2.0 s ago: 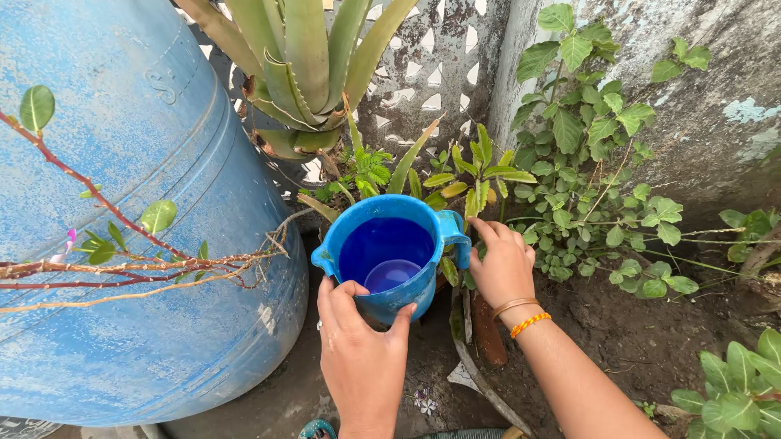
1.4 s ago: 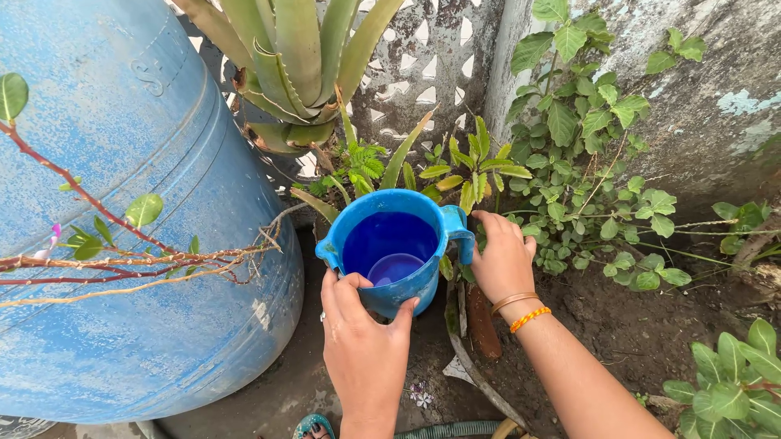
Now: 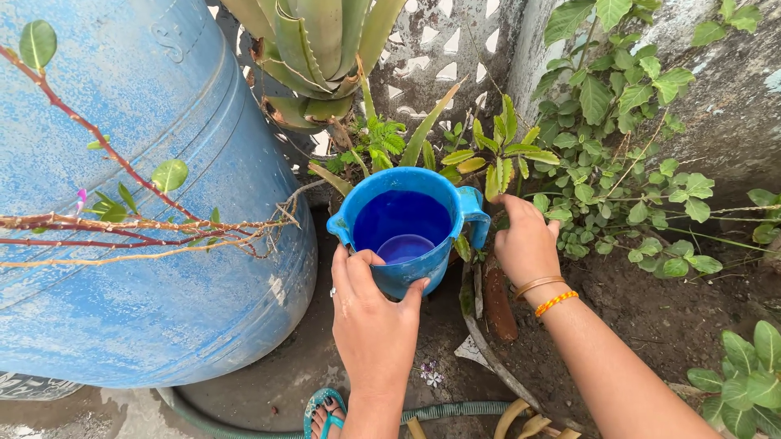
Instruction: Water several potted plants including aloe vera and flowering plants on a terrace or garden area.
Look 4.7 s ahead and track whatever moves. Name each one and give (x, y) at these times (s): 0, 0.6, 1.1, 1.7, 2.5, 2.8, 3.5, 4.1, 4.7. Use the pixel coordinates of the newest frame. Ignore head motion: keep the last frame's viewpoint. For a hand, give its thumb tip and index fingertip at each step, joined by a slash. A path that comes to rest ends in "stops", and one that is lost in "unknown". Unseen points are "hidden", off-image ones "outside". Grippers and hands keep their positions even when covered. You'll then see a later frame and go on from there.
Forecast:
blue plastic mug: (404, 232) (393, 234) (400, 235) (398, 237) (412, 240) (431, 256) (442, 302) outside outside
left hand: (424, 284)/(374, 261) (416, 290)/(362, 266) (418, 293)/(368, 265) (416, 295)/(365, 267) (435, 315)/(377, 289) (455, 338)/(394, 309) (468, 391)/(414, 359) outside outside
right hand: (509, 235)/(498, 204) (623, 208)/(629, 204) (562, 240)/(568, 225) (544, 232)/(561, 211) (521, 359)/(525, 317) (608, 398)/(610, 362) outside/(634, 416) outside outside

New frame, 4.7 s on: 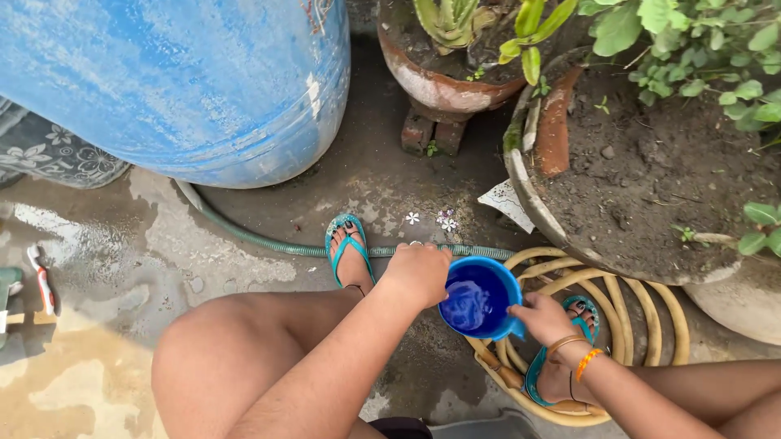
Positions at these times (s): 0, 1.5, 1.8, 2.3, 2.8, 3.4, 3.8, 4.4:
blue plastic mug: (478, 299) (403, 283) stops
left hand: (444, 295)/(440, 262) (558, 273)/(562, 241) (665, 302)/(669, 264) (716, 283)/(706, 263) outside outside outside outside
right hand: (509, 309)/(516, 311) (617, 292)/(598, 264) (749, 292)/(739, 273) outside outside outside outside outside

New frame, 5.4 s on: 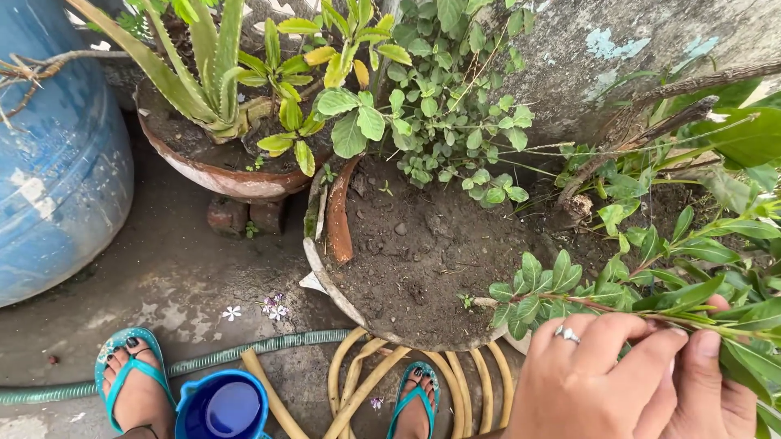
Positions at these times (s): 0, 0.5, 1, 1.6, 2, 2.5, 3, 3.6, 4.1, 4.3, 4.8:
left hand: (663, 379)/(667, 344) (683, 363)/(679, 327) (666, 343)/(656, 325) (662, 345)/(657, 327) (677, 350)/(658, 333) (673, 349)/(669, 323) (630, 321)/(628, 299) (646, 287)/(641, 245) (511, 289)/(500, 257) (501, 296)/(487, 264) (525, 301)/(506, 275)
right hand: (710, 339)/(711, 311) (695, 350)/(711, 323) (683, 346)/(709, 324) (685, 352)/(702, 342) (677, 346)/(694, 336) (672, 345)/(691, 338) (646, 343)/(688, 330) (598, 331)/(635, 283) (582, 322)/(601, 275) (580, 313)/(586, 287) (590, 310)/(588, 289)

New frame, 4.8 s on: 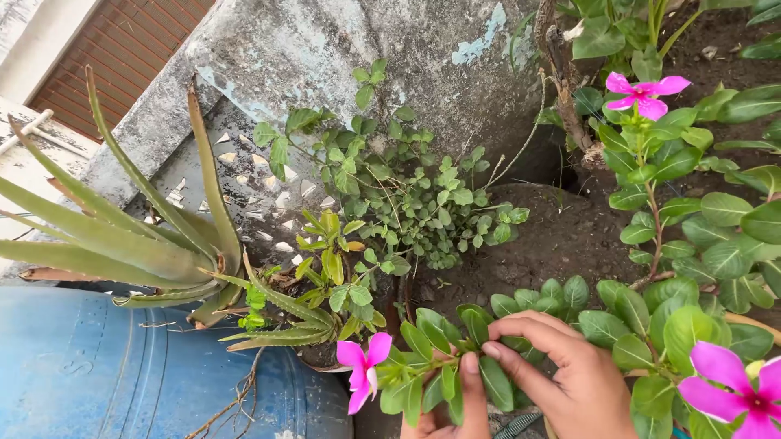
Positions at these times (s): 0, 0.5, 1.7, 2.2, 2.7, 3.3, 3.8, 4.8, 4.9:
left hand: (472, 366)/(452, 351) (467, 362)/(453, 350) (470, 366)/(454, 351) (447, 396)/(383, 377) unknown
right hand: (498, 356)/(496, 334) (496, 352)/(490, 328) (501, 362)/(521, 356) (496, 366)/(493, 341) (496, 368)/(493, 338) (507, 365)/(499, 330) (504, 367)/(496, 332) (492, 378)/(497, 352) (483, 383)/(486, 339)

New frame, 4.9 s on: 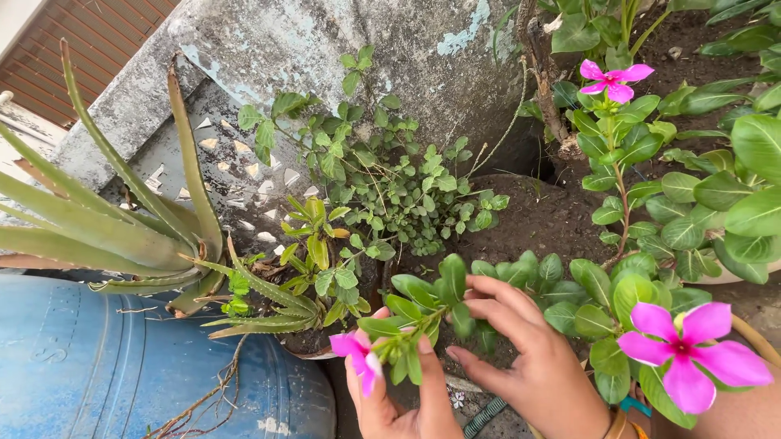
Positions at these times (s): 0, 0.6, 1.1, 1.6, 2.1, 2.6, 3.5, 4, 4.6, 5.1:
left hand: (422, 344)/(369, 322) (421, 344)/(392, 327) (450, 341)/(413, 318) (485, 356)/(413, 316) (496, 370)/(463, 344) (596, 380)/(576, 351) (664, 370)/(624, 314) (675, 361)/(605, 286) (698, 335)/(630, 255) (716, 330)/(686, 258)
right hand: (461, 356)/(464, 314) (466, 351)/(474, 312) (477, 342)/(478, 300) (517, 370)/(500, 315) outside (775, 258)/(752, 231) (686, 277)/(685, 240) (725, 280)/outside (678, 283)/(707, 212) (691, 277)/(708, 209)

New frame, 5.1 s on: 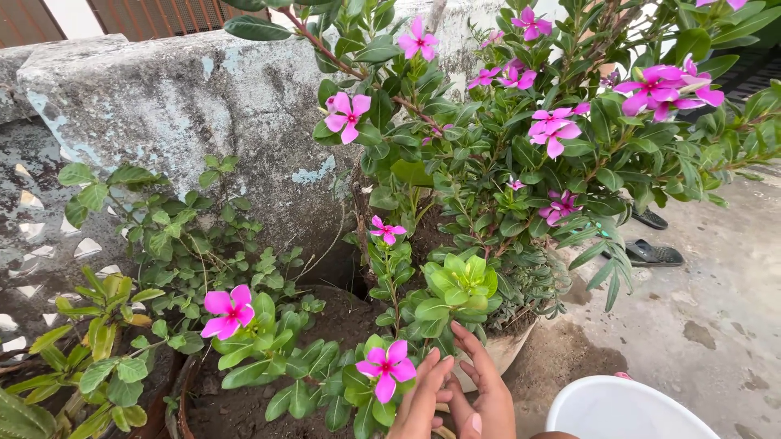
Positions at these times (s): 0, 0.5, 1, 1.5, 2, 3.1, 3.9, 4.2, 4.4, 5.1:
left hand: (461, 417)/(450, 363) (492, 394)/(467, 336) (495, 316)/(489, 280) (315, 156)/(275, 144) (316, 152)/(288, 102) (241, 30)/(206, 22) (246, 35)/(196, 38) (277, 61)/(129, 15) (375, 43)/outside outside
right hand: (450, 376)/(459, 327) (491, 350)/(501, 301) (521, 328)/(534, 287) (396, 192)/(379, 147) (348, 165)/(361, 97) (387, 87)/(381, 80) (459, 85)/(458, 28) (691, 54)/outside (725, 66)/(742, 26) outside

